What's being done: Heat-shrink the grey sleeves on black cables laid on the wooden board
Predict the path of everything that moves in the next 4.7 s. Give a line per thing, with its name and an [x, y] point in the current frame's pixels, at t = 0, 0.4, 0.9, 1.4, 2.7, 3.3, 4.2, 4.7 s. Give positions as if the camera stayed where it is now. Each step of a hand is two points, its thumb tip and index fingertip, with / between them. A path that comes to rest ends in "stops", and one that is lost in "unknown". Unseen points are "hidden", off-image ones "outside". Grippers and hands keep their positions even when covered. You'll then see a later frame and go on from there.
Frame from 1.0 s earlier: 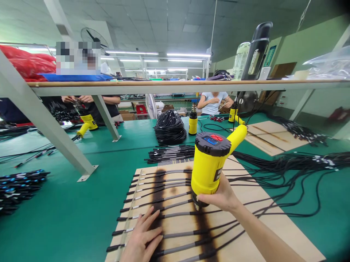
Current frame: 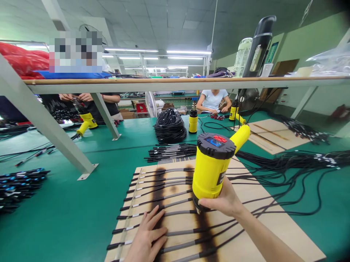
yellow heat gun: [211, 170] [213, 184] [218, 177] [216, 177] [220, 180] [220, 179] [219, 179] [216, 184]
left hand: [165, 236]/[169, 232] [167, 231]/[170, 233] [165, 235]/[168, 232] [162, 237]/[167, 232] [164, 239]/[168, 236] [165, 237]/[169, 235] [168, 236]/[171, 230] [171, 226]/[173, 227]
right hand: [200, 204]/[203, 180] [202, 226]/[202, 198] [205, 217]/[207, 194] [206, 218]/[207, 193] [208, 220]/[208, 197] [209, 219]/[209, 195] [206, 212]/[207, 188] [204, 235]/[201, 203]

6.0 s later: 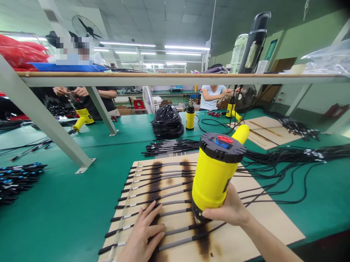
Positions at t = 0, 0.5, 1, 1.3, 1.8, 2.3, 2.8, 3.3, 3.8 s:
yellow heat gun: [215, 175] [217, 180] [212, 170] [215, 174] [212, 169] [220, 182] [222, 191] [213, 188] [222, 193]
right hand: [204, 217]/[203, 194] [204, 219]/[203, 192] [202, 215]/[203, 188] [203, 217]/[203, 188] [200, 214]/[201, 185] [209, 235]/[206, 201] [210, 240]/[208, 205] [206, 245]/[202, 197] [210, 237]/[207, 203]

